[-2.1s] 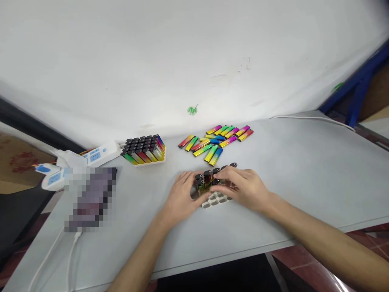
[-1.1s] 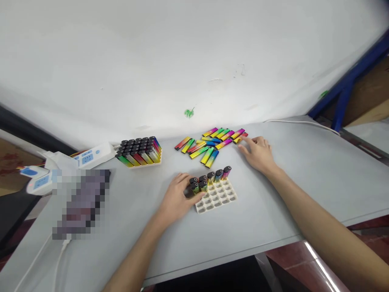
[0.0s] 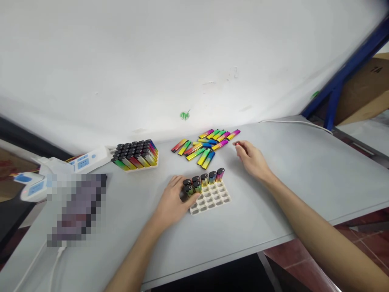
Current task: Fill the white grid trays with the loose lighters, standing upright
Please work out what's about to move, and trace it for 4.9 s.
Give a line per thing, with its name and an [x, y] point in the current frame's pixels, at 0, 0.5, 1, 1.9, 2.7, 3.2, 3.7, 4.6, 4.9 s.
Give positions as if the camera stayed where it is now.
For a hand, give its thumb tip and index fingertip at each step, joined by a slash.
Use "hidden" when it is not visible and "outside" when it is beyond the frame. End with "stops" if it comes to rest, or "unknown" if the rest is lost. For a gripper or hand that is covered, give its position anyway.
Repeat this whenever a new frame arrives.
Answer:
red and yellow lighter: [239, 146] [244, 154] [244, 155] [236, 170] [205, 184] stops
magenta and yellow lighter: [220, 144] [220, 144] [220, 144] [220, 144] [220, 144] [220, 144] [220, 144] [225, 151] [234, 150]
right hand: [239, 146]/[235, 148] [242, 145]/[247, 161] [241, 144]/[245, 161] [236, 157]/[236, 160] [210, 194]/[212, 184] [210, 187]/[212, 177] [211, 192]/[210, 179] [231, 155]/[231, 147] [235, 149]/[238, 148]

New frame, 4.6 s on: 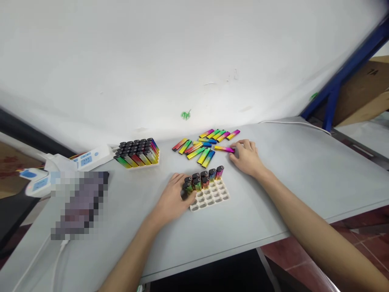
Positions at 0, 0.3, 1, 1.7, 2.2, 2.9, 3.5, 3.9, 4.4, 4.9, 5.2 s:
magenta and yellow lighter: [225, 149] [233, 148] [239, 151] [242, 154] [243, 154] [237, 156] [216, 178] [215, 176] [214, 176] [213, 179] [213, 179]
right hand: [231, 154]/[231, 146] [235, 147]/[238, 146] [239, 140]/[232, 149] [239, 145]/[242, 159] [239, 145]/[242, 159] [235, 153]/[237, 156] [216, 185]/[218, 175] [215, 181]/[216, 172] [213, 179]/[216, 171] [228, 158]/[225, 155] [232, 143]/[232, 136]

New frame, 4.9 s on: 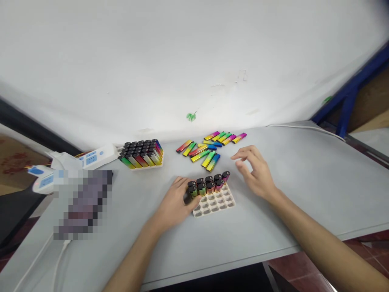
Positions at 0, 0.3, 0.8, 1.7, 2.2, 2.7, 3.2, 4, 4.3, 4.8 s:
magenta and yellow lighter: [239, 138] [239, 138] [244, 150] [246, 151] [252, 151] [251, 151] [241, 158] [230, 180] stops
right hand: [235, 163]/[232, 159] [238, 147]/[239, 139] [244, 154]/[241, 148] [245, 142]/[242, 146] [250, 140]/[253, 156] [249, 141]/[251, 157] [241, 144]/[236, 157] [233, 181]/[233, 176] stops

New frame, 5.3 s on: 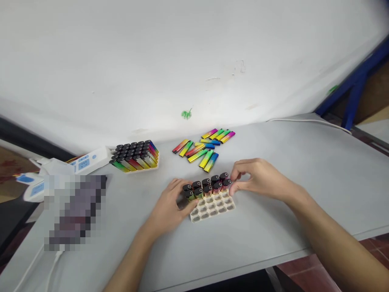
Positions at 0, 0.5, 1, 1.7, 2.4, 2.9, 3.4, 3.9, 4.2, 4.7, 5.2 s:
blue and yellow lighter: [211, 162] [211, 162] [200, 176] [211, 167] [244, 157] [245, 156] [243, 158] [237, 188] [200, 204] [191, 200] [191, 203]
left hand: [196, 199]/[194, 188] [196, 199]/[196, 190] [197, 198]/[195, 188] [196, 198]/[196, 183] [199, 205]/[194, 186] [199, 204]/[194, 187] [200, 207]/[194, 188] [202, 219]/[195, 182] [203, 219]/[198, 189] [198, 206]/[195, 194] [199, 205]/[194, 193]
right hand: [227, 182]/[235, 183] [211, 169]/[219, 152] [214, 173]/[206, 163] [222, 165]/[223, 165] [247, 138]/[242, 163] [241, 144]/[247, 164] [240, 147]/[242, 164] [236, 184]/[238, 181] [195, 216]/[195, 206] [195, 193]/[199, 191] [219, 162]/[216, 157]

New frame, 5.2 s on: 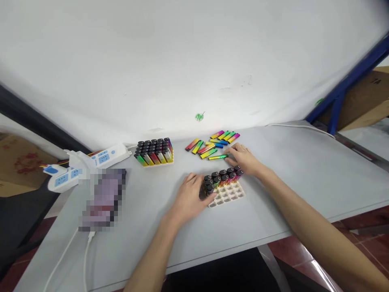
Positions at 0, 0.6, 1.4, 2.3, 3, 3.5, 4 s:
green and yellow lighter: [218, 157] [233, 156] [246, 151] [244, 153] [254, 148] [222, 191] [219, 188]
left hand: [214, 193]/[208, 184] [212, 192]/[209, 182] [213, 192]/[209, 182] [214, 194]/[210, 181] [213, 195]/[208, 183] [216, 195]/[211, 183] [212, 194]/[210, 176]
right hand: [227, 159]/[223, 155] [230, 156]/[228, 154] [249, 138]/[245, 158] [243, 145]/[246, 159] [246, 151]/[251, 152] [219, 194]/[224, 189] [213, 191]/[222, 185]

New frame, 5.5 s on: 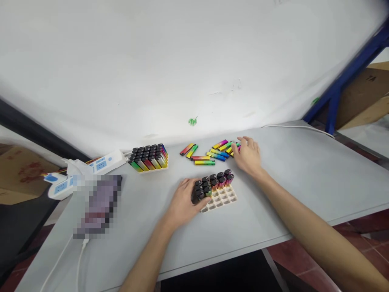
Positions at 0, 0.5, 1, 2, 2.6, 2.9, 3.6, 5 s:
magenta and yellow lighter: [236, 148] [241, 146] [244, 148] [245, 151] [245, 151] [244, 152] [246, 175] [215, 189]
right hand: [233, 144]/[239, 139] [237, 146]/[245, 140] [244, 142]/[239, 144] [244, 140]/[245, 156] [246, 138]/[245, 156] [242, 144]/[245, 157] [237, 171]/[240, 171] [230, 151]/[240, 146]

